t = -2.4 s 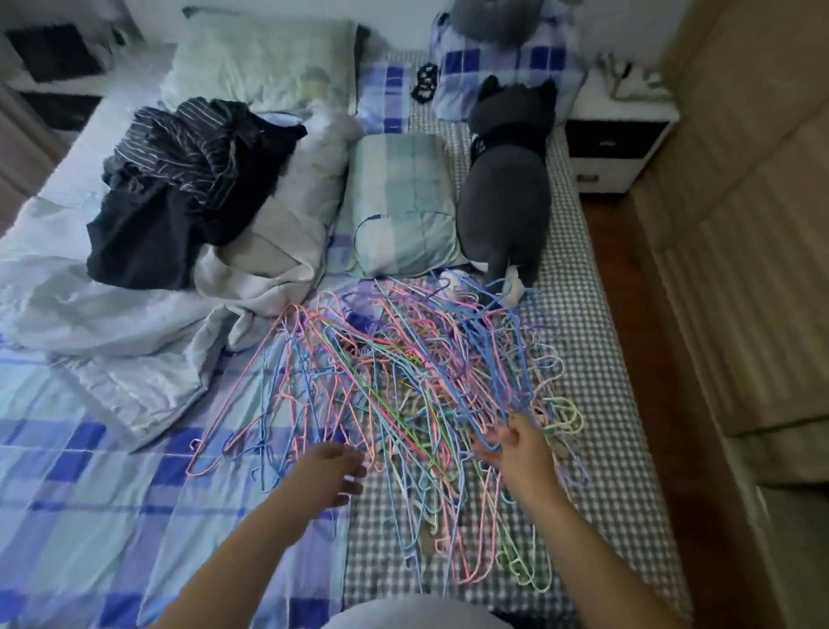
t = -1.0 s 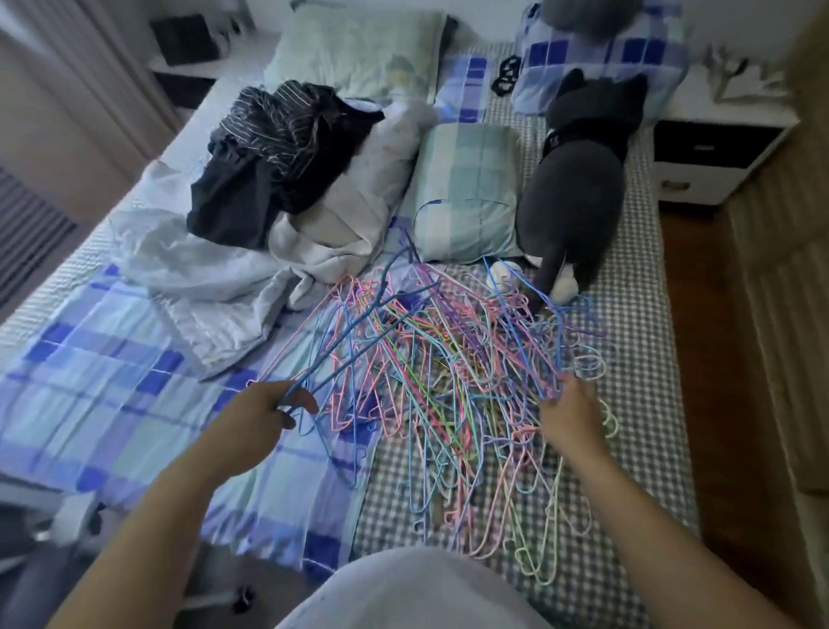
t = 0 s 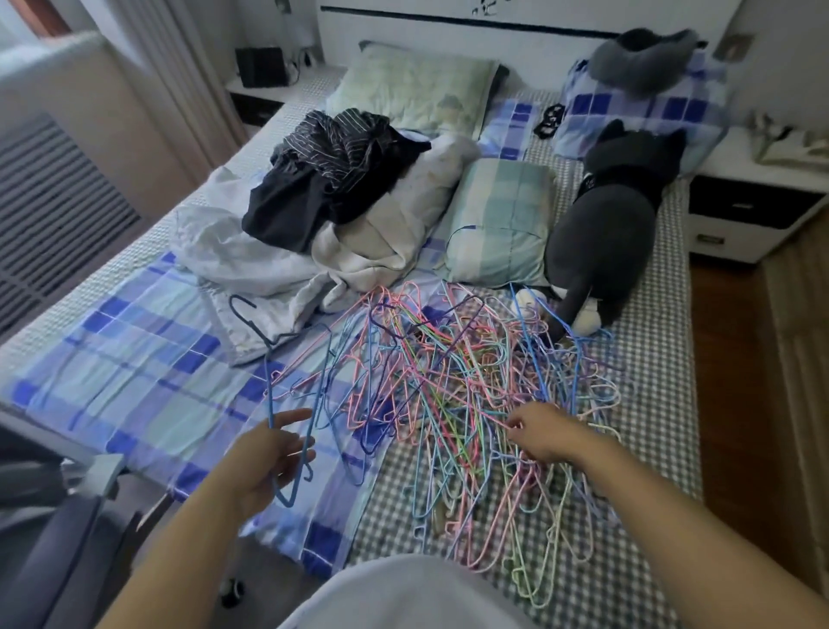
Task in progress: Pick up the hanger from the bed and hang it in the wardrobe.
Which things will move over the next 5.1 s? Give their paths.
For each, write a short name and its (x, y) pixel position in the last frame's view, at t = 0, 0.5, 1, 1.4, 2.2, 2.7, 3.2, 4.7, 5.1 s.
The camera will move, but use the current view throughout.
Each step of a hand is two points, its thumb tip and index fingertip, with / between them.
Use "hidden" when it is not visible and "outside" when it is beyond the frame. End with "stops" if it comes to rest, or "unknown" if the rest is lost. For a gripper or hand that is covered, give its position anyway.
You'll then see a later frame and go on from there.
blue plastic hanger: (295, 389) (305, 369) (320, 376) (313, 378) (329, 377) (414, 364) outside hidden hidden
bright pink plastic hanger: hidden hidden (405, 486) (403, 492) (534, 516) (618, 423) outside hidden hidden
left hand: (291, 448)/(308, 421) (305, 426)/(325, 408) (302, 425)/(320, 418) (282, 432)/(302, 426) (301, 432)/(320, 426) (399, 415)/(413, 422) outside unknown
right hand: (510, 429)/(510, 437) (517, 427)/(504, 409) (444, 567)/(452, 550) (440, 584)/(437, 566) (493, 586)/(477, 587) (542, 500)/(522, 487) outside unknown

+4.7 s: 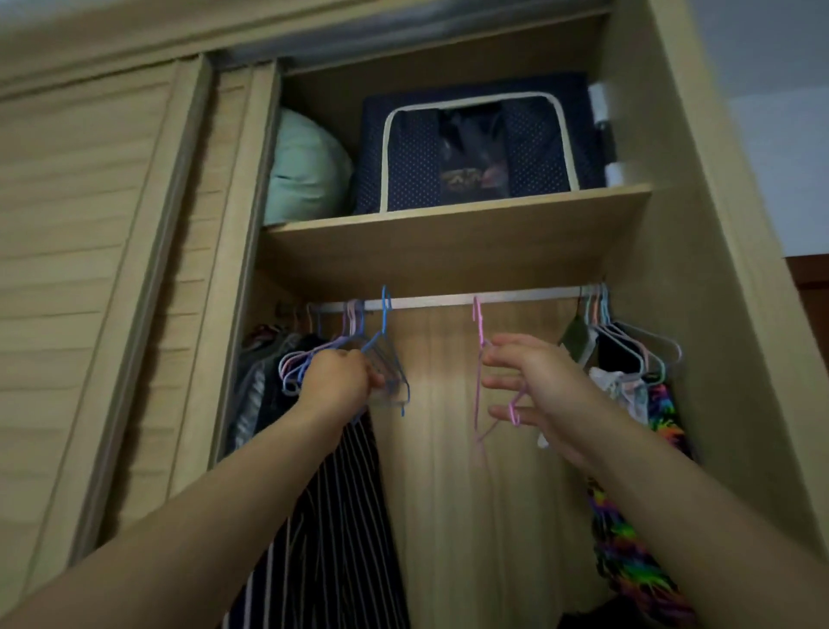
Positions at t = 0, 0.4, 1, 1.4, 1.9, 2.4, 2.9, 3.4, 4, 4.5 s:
blue plastic hanger: hidden (397, 345) (359, 362) (335, 362) (335, 362) (335, 362) hidden hidden hidden hidden
bright pink plastic hanger: (492, 383) (484, 384) (415, 357) (366, 359) (346, 357) (344, 369) hidden hidden hidden hidden
right hand: (486, 351)/(482, 335) (476, 369)/(472, 354) (422, 334)/(412, 330) (359, 357)/(352, 356) (318, 334)/(332, 341) (359, 378)/(364, 380) outside unknown

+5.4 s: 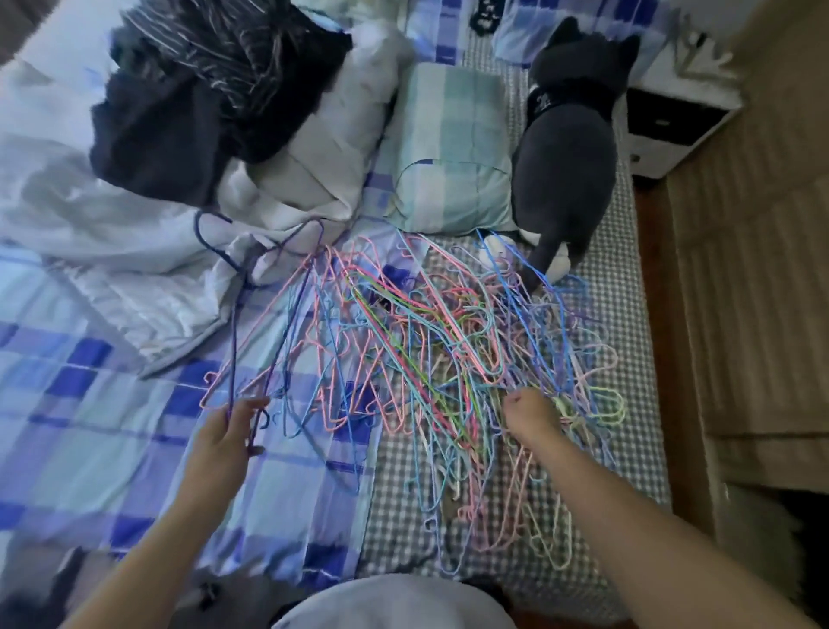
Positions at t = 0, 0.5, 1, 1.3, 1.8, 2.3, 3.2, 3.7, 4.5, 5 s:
purple plastic hanger: (263, 324) (247, 403) (307, 368) (326, 364) (406, 309) outside hidden hidden hidden hidden
light turquoise plastic hanger: hidden hidden (512, 390) (517, 365) (688, 376) outside hidden hidden hidden hidden
left hand: (248, 403)/(271, 402) (233, 475)/(261, 472) (289, 434)/(314, 438) (303, 440)/(328, 441) (376, 377)/(400, 393) outside unknown
right hand: (516, 406)/(513, 418) (505, 361)/(512, 354) (524, 451)/(522, 446) (530, 407)/(527, 415) (718, 470)/(694, 468) outside unknown

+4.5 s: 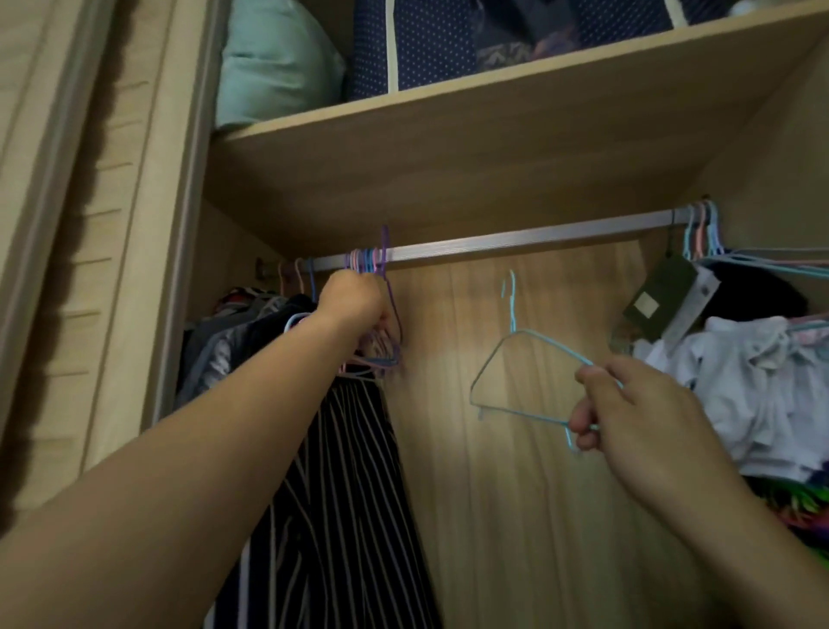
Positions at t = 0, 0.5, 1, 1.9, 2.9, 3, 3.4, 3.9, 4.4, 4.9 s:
purple plastic hanger: (391, 335) (378, 315) (348, 324) (348, 324) hidden hidden hidden hidden hidden hidden
light turquoise plastic hanger: (528, 376) (461, 296) (362, 310) (352, 335) hidden hidden hidden hidden hidden hidden
right hand: (586, 366)/(570, 401) (506, 269)/(503, 303) (360, 324)/(371, 324) (372, 406)/(376, 404) unknown

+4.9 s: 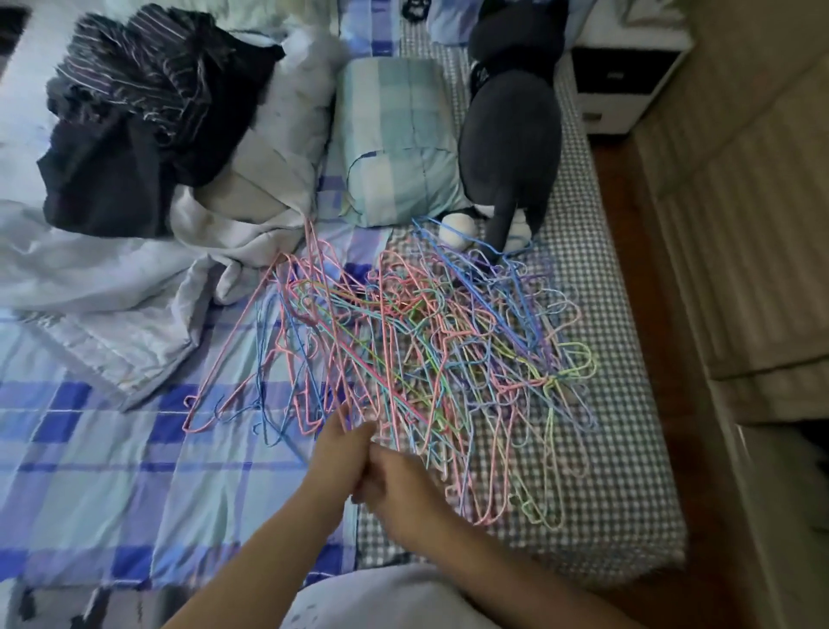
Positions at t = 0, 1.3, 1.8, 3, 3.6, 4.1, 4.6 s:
salmon pink plastic hanger: (334, 344) (285, 301) (454, 288) hidden hidden hidden hidden
salmon pink plastic hanger: hidden (386, 268) (735, 417) hidden hidden hidden hidden
left hand: (377, 419)/(354, 406) (291, 420)/(290, 385) (439, 384)/(448, 371) unknown
right hand: (358, 479)/(350, 479) (451, 381)/(428, 363) (756, 491)/(692, 494) unknown

